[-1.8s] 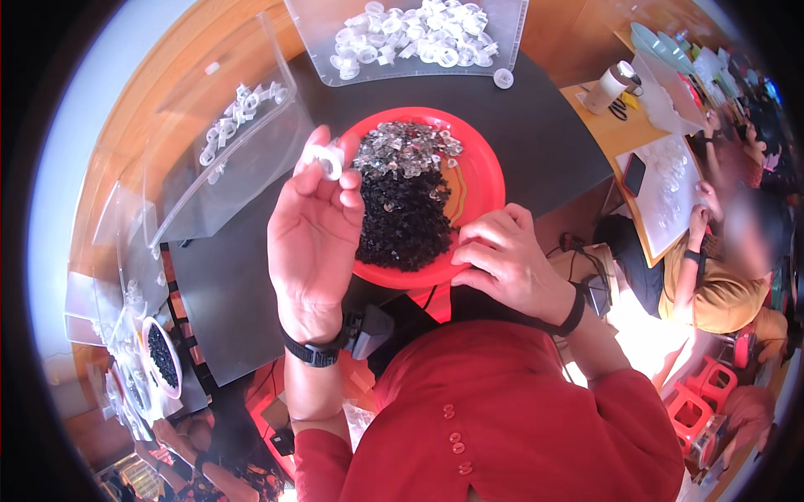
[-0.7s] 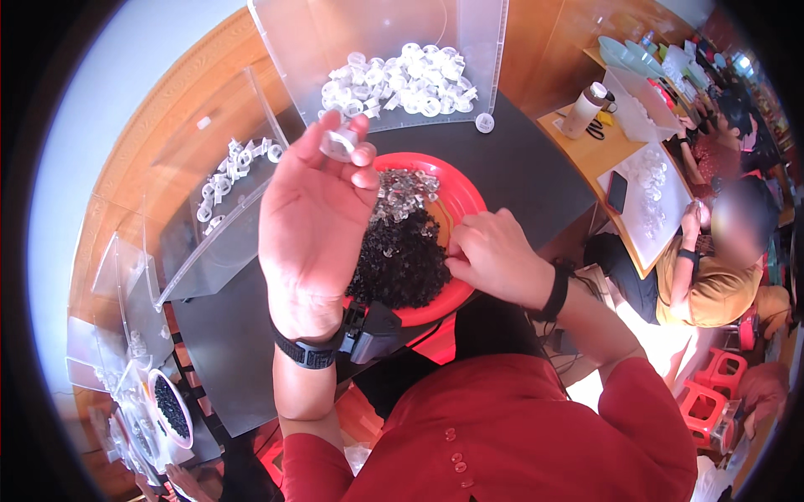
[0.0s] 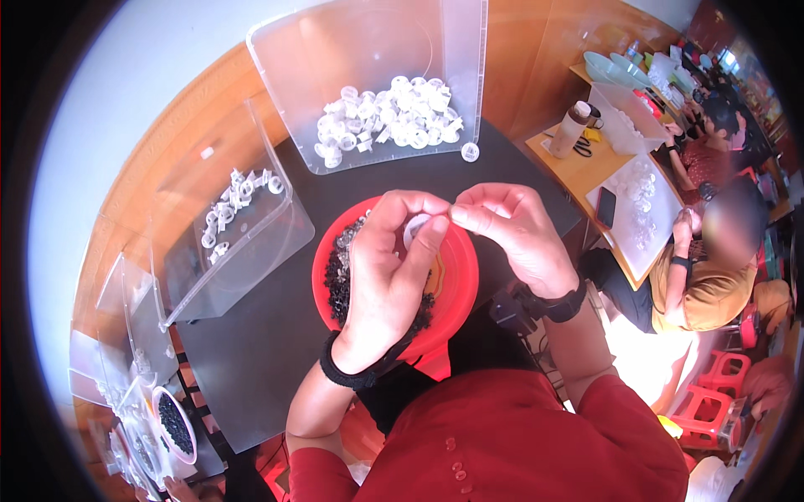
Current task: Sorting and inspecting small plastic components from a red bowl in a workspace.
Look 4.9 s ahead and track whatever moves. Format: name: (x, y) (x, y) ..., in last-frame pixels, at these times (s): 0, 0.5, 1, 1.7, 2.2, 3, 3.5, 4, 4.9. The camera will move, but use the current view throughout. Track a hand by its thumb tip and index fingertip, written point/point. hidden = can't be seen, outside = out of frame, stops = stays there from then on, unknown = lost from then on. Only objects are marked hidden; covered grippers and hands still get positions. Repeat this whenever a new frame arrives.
white round plastic cap: (417, 231) (406, 221) (408, 217) (415, 232) (406, 272) (394, 289) (387, 301) (280, 237) hidden
white round plastic cap: (470, 152) (470, 152) (470, 152) (470, 152) (470, 152) (470, 152) (470, 152) (470, 152) (456, 169)
small black plastic piece: (450, 210) (440, 206) (430, 198) (438, 207) (406, 274) hidden hidden hidden hidden
left hand: (441, 221)/(441, 210) (435, 210)/(433, 203) (416, 199)/(426, 201) (410, 200)/(433, 209) (379, 265)/(404, 238) (397, 299)/(387, 281) (387, 306)/(382, 290) (345, 316)/(353, 277) (382, 307)/(390, 287)
right hand: (458, 211)/(452, 214) (457, 206)/(444, 211) (459, 204)/(462, 193) (456, 217)/(457, 209) (425, 279)/(434, 269) (411, 300)/(410, 286) (403, 312)/(405, 299) (287, 232)/(292, 224) (464, 160)/(460, 156)

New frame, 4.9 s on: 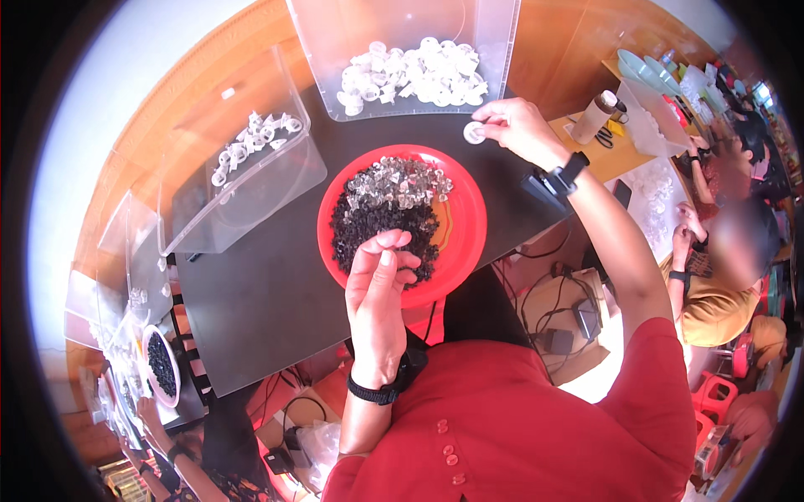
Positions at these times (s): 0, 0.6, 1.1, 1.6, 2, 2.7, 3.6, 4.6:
white round plastic cap: (475, 132) (401, 247) (397, 253) (397, 258) (409, 264) (406, 276) (418, 224) (411, 212)
left hand: (384, 252)/(395, 234) (392, 240)/(401, 214) (384, 245)/(399, 226) (394, 247)/(409, 238) (421, 248)/(427, 239) (402, 261)/(418, 250) (396, 220)/(422, 201) (400, 221)/(404, 194)
right hand: (484, 125)/(481, 121) (438, 196)/(436, 192) (467, 190)/(458, 186) (448, 207)/(449, 207) (439, 233)/(430, 233) (434, 250)/(440, 243) (439, 230)/(441, 225) (423, 208)/(423, 205)

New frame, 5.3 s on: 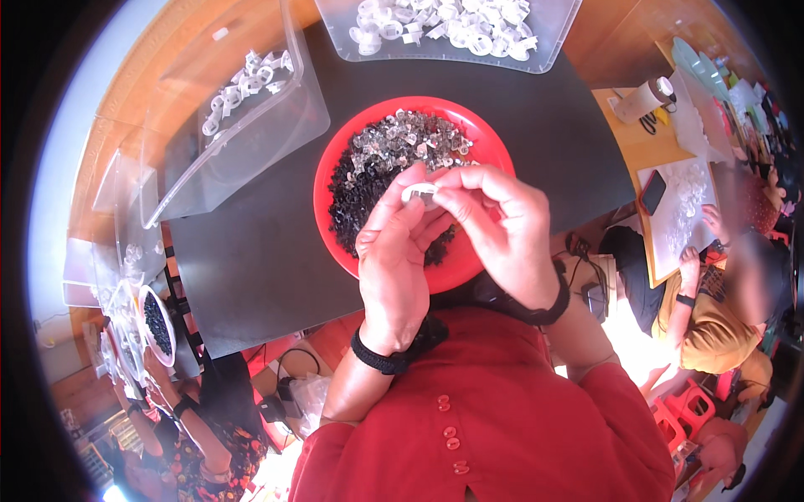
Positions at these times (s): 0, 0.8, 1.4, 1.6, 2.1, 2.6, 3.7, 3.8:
white round plastic cap: (420, 193) (386, 208) (427, 220) (420, 219) (417, 220) (440, 203) (427, 204) (423, 201)
left hand: (409, 201)/(417, 166) (400, 207)/(403, 187) (432, 217)/(444, 210) (434, 218)/(440, 207) (432, 216)/(439, 211) (419, 211)/(440, 179) (437, 226)/(425, 178) (433, 225)/(422, 177)
right hand: (448, 193)/(449, 186) (466, 213)/(463, 209) (465, 211)/(459, 202) (472, 206)/(471, 196) (462, 214)/(463, 207) (457, 212)/(463, 200) (442, 220)/(438, 200) (442, 218)/(437, 199)

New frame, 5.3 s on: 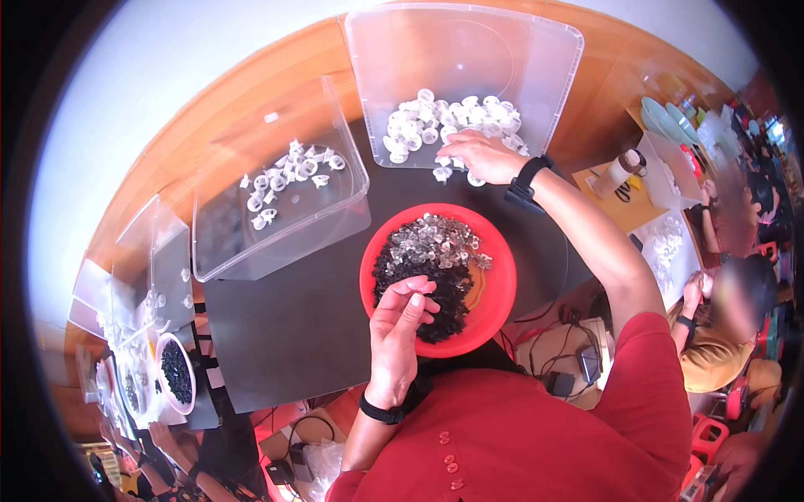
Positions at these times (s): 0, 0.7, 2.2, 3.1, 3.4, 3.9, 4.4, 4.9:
white round plastic cap: hidden hidden (426, 303) (446, 308) (441, 311) (430, 316) (442, 285) (450, 292)
bunch of white plastic caps: (459, 166) (479, 195) stops
small silver metal clip: hidden hidden hidden hidden (470, 278) (454, 286) (455, 273) (468, 271)
left hand: (419, 297)/(423, 280) (443, 297)/(447, 283) (423, 301)/(415, 274) (460, 300)/(461, 288) (464, 298)/(463, 283) (453, 300)/(447, 299) (439, 291)/(447, 288) (461, 291)/(460, 272)
right hand: (465, 161)/(443, 154) (536, 191)/(522, 177) (488, 277)/(490, 274) (484, 255)/(489, 251) (477, 274)/(473, 279) (467, 278)/(461, 290) (463, 286)/(466, 284) (476, 275)/(478, 278)

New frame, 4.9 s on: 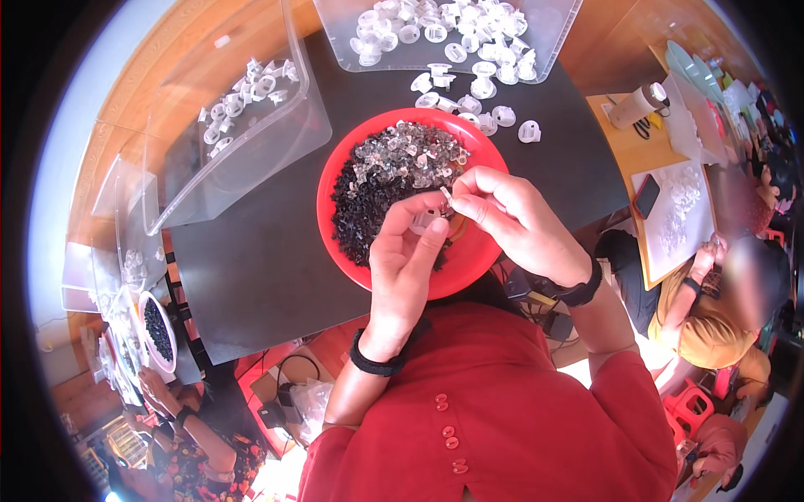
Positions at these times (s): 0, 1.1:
right hand: (458, 200)/(461, 205) (479, 197)/(474, 219)

